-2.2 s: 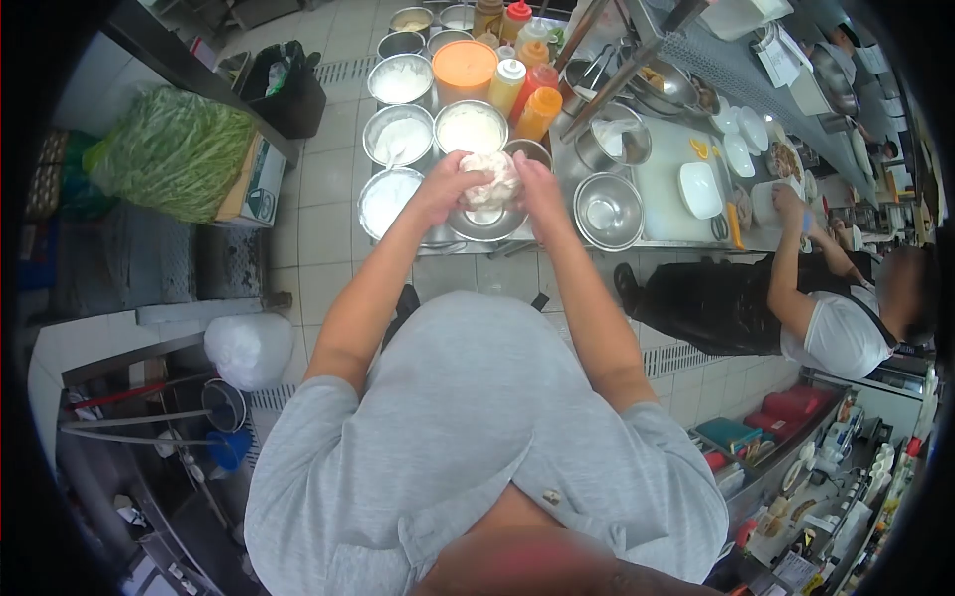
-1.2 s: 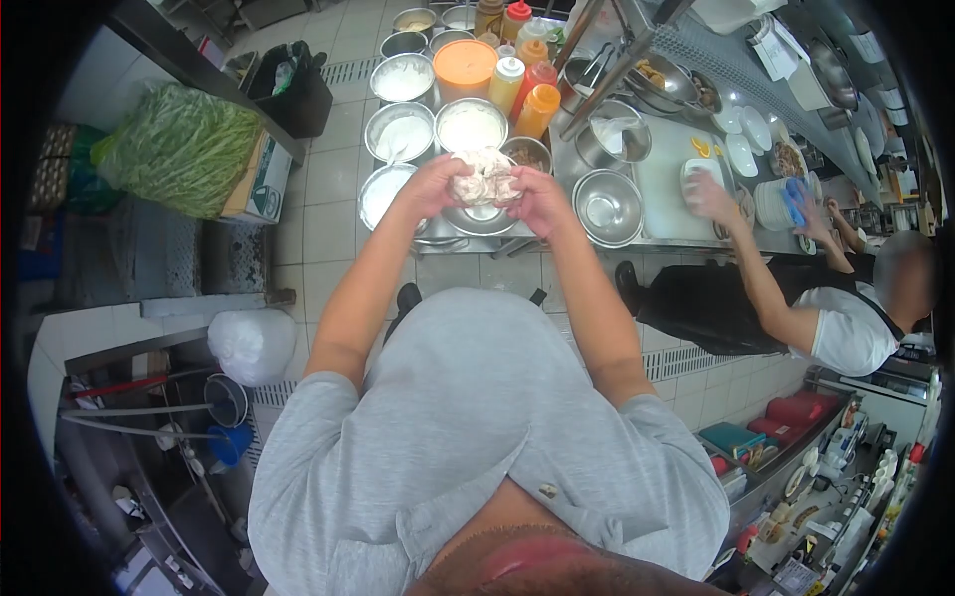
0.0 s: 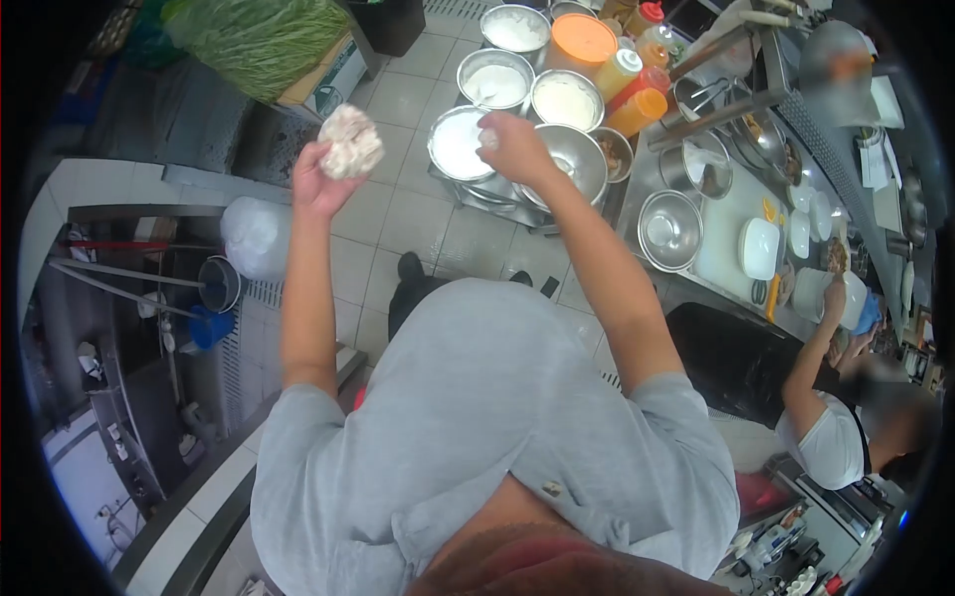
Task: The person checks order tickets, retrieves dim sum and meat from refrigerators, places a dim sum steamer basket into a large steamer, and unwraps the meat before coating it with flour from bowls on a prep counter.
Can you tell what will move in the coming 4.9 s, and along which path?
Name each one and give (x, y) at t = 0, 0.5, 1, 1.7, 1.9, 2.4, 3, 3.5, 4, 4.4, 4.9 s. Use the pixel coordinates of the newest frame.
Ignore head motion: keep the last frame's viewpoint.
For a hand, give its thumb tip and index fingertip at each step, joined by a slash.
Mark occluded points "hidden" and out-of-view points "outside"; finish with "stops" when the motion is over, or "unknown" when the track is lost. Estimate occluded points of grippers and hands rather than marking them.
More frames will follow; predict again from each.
clump of pale raw meat: (351, 143) (280, 185) (284, 194) (312, 202) (316, 203) (339, 188) (387, 174) (373, 164) (320, 184) (298, 203) (309, 204)
left hand: (323, 145)/(351, 118) (260, 188)/(282, 165) (262, 198)/(285, 175) (288, 205)/(313, 179) (292, 205)/(317, 181) (315, 187)/(346, 167) (375, 161)/(400, 153) (361, 153)/(379, 146) (304, 177)/(323, 164) (281, 197)/(299, 184) (288, 198)/(307, 183)
right hand: (489, 147)/(488, 127) (452, 153)/(469, 139) (465, 150)/(464, 137) (465, 151)/(466, 141) (461, 158)/(466, 147) (526, 150)/(541, 130) (403, 158)/(399, 141) (423, 147)/(432, 127) (456, 149)/(466, 138) (462, 148)/(469, 137) (453, 156)/(456, 145)

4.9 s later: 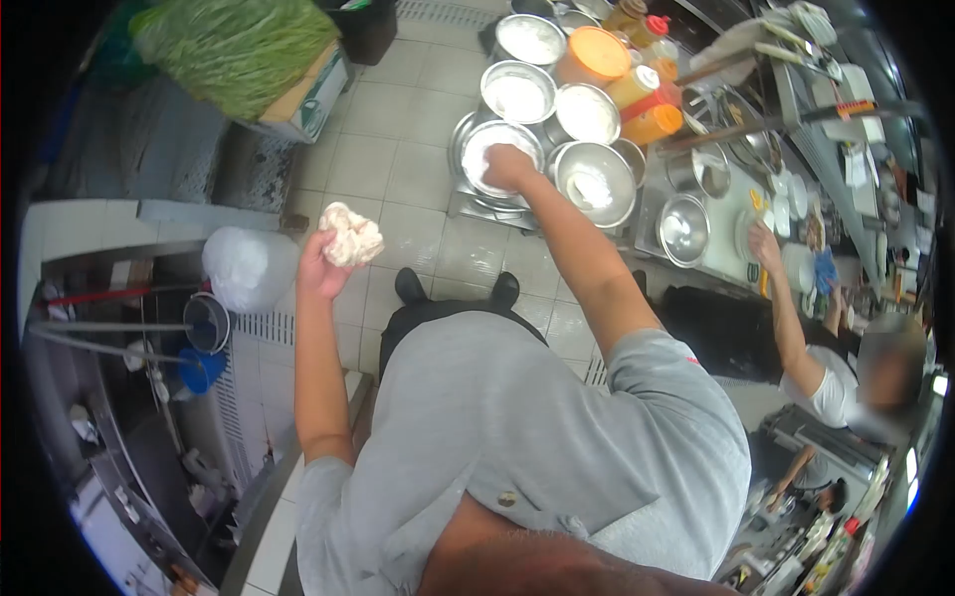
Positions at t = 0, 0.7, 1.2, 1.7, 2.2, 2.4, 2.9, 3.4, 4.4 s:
clump of pale raw meat: (351, 235) (367, 228) (428, 209) (449, 207) (463, 200) (460, 204) (403, 219) (366, 232) (363, 230)
left hand: (326, 230)/(344, 211) (342, 218)/(363, 202) (418, 198)/(433, 187) (447, 203)/(443, 172) (452, 192)/(470, 175) (450, 185)/(470, 177) (389, 203)/(413, 188) (348, 219)/(372, 200) (342, 217)/(370, 197)
right hand: (488, 173)/(486, 160) (524, 163)/(526, 141) (504, 184)/(504, 162) (462, 191)/(447, 176) (483, 171)/(471, 164) (487, 160)/(484, 149) (496, 165)/(498, 144) (496, 168)/(488, 151) (494, 173)/(493, 160)

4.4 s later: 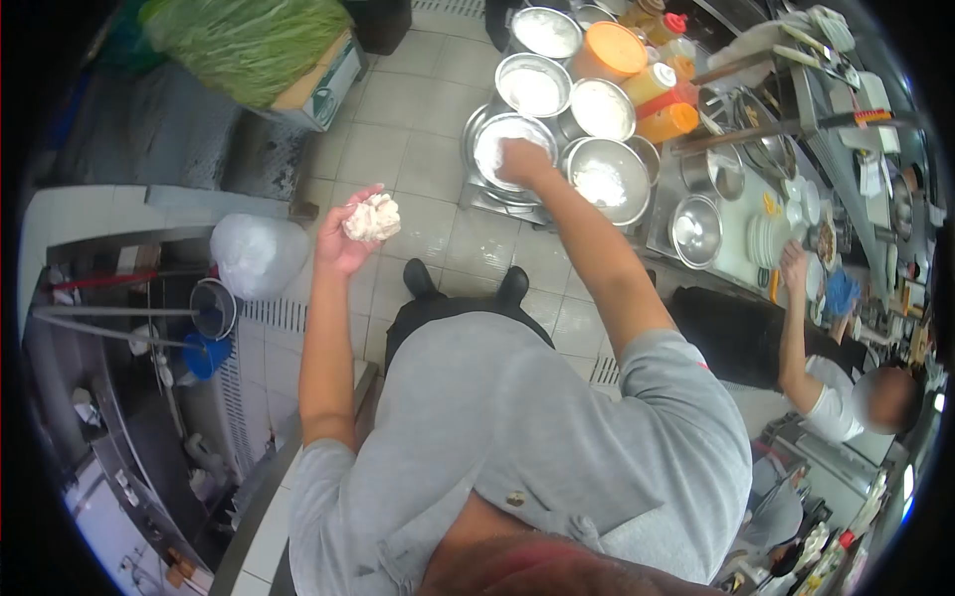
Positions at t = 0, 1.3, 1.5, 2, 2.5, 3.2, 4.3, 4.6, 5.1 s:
clump of pale raw meat: (372, 219) (433, 167) (408, 168) (368, 188) (364, 195) (371, 195) (441, 179) (453, 168) (425, 178)
left hand: (350, 206)/(379, 186) (408, 155)/(436, 145) (383, 158)/(414, 146) (347, 176)/(373, 166) (344, 183)/(372, 174) (349, 184)/(378, 175) (427, 151)/(449, 159) (437, 156)/(452, 158) (421, 166)/(432, 158)
right hand: (506, 166)/(505, 153) (470, 175)/(475, 147) (501, 161)/(512, 137) (503, 163)/(509, 149) (505, 163)/(504, 152) (508, 160)/(508, 152) (503, 179)/(507, 143) (465, 173)/(454, 154) (513, 143)/(508, 146)

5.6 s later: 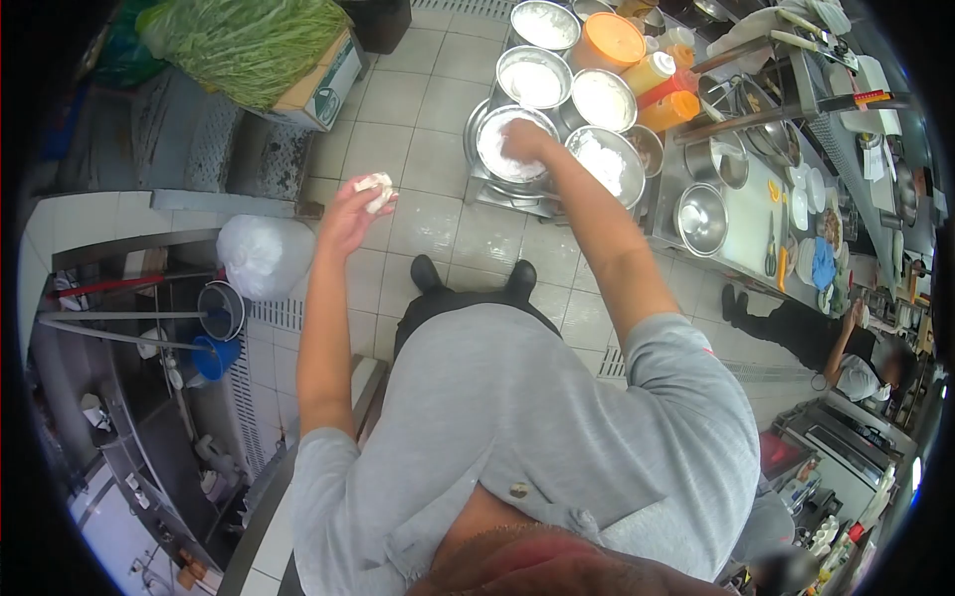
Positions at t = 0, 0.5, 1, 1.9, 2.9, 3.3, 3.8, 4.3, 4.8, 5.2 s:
clump of pale raw meat: (375, 191) (356, 202) (367, 190) (532, 152) hidden hidden hidden hidden hidden hidden
large steel mixing bowl: (604, 170) (604, 170) (604, 170) (604, 170) (604, 170) (604, 170) (604, 170) (604, 170) (616, 174) (759, 235)
left hand: (375, 185)/(381, 174) (356, 196)/(362, 187) (368, 185)/(372, 175) (486, 134)/(484, 116) (311, 230)/(313, 222) (315, 231)/(318, 219) (370, 174)/(372, 174) (546, 152)/(539, 153) (576, 153)/(570, 155) (735, 211)/(732, 212)
right hand: (508, 148)/(510, 140) (506, 155)/(509, 147) (518, 142)/(523, 132) (552, 151)/(554, 138) (505, 158)/(508, 146) (513, 143)/(513, 138) (509, 152)/(509, 144) (619, 166)/(628, 163) (675, 208)/(673, 198) (756, 340)/(755, 336)

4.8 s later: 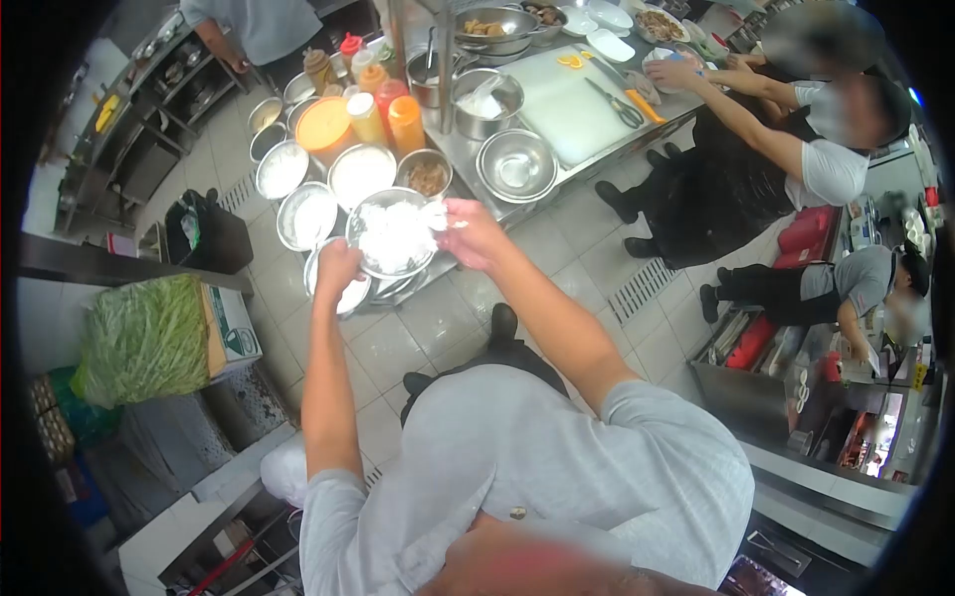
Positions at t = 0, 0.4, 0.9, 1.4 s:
large steel mixing bowl: (394, 234) (553, 128) (578, 95) hidden
left hand: (358, 251)/(358, 255) (513, 138)/(514, 140) (547, 122)/(549, 129) (194, 331)/(204, 321)
right hand: (435, 218)/(428, 212) (646, 212)/(641, 209) (634, 225)/(629, 224) (289, 231)/(285, 232)

